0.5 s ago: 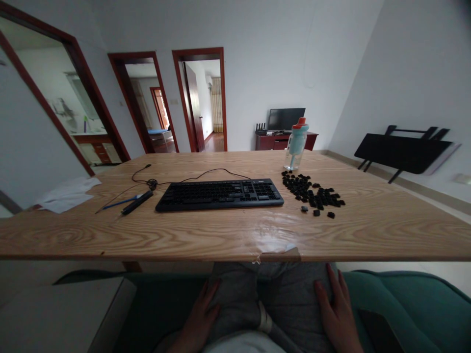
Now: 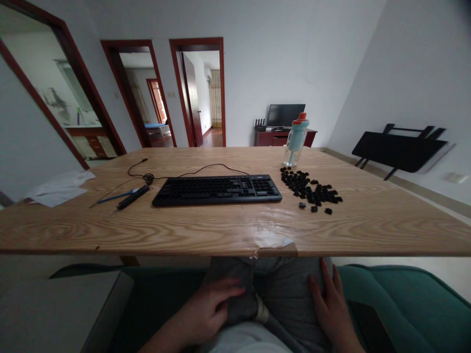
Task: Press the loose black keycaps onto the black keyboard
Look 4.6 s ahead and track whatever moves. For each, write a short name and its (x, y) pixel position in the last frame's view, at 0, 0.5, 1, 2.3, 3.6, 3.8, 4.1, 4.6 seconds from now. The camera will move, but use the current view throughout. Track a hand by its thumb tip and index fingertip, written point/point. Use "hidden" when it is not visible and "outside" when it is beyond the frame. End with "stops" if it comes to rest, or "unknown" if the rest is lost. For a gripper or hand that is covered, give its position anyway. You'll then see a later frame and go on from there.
black keycap: (302, 205) (302, 205) (303, 204) (241, 185) (240, 214) (239, 211) (243, 208) (243, 207)
right hand: (316, 280)/(324, 262) (334, 222)/(327, 214) (298, 207)/(296, 208) (243, 189)/(241, 189) (277, 177)/(274, 175) (279, 176)/(275, 174) (278, 177)/(275, 175) (289, 171)/(286, 171)

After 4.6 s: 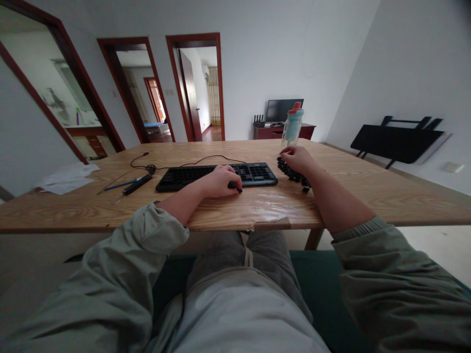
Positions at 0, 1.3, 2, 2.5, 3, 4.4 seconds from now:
black keycap: (305, 190) (305, 190) (316, 190) (265, 188) (218, 186) (228, 190)
left hand: (237, 193)/(240, 191) (301, 192)/(298, 193) (318, 190)/(313, 189) (305, 194)/(309, 193) (222, 193)/(222, 189) (227, 196)/(228, 191)
right hand: (282, 156)/(280, 157) (299, 140)/(297, 141) (311, 136)/(308, 138) (304, 137)/(302, 138) (243, 195)/(240, 193) (260, 163)/(260, 164)

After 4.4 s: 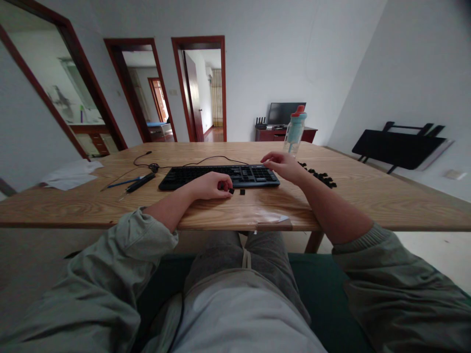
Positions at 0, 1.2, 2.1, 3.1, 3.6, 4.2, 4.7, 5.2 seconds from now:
left hand: (230, 196)/(230, 191) (169, 182)/(163, 184) (168, 186)/(167, 183) (163, 182)/(164, 181) (164, 182)/(164, 182) (163, 186)/(167, 186) stops
right hand: (263, 165)/(263, 165) (265, 171)/(264, 174) (263, 172)/(264, 174) stops

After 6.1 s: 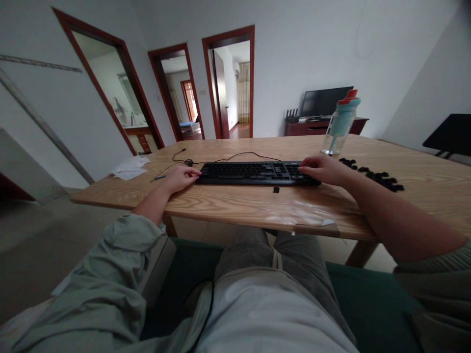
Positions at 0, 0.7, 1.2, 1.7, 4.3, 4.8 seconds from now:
left hand: (197, 177)/(201, 175) (199, 178)/(202, 176) (198, 178)/(203, 177) (196, 179)/(203, 176) (212, 181)/(205, 176) unknown
right hand: (297, 170)/(300, 174) (297, 171)/(300, 174) (296, 171)/(300, 176) (296, 171)/(301, 176) (309, 158)/(310, 163) (307, 158)/(309, 163)

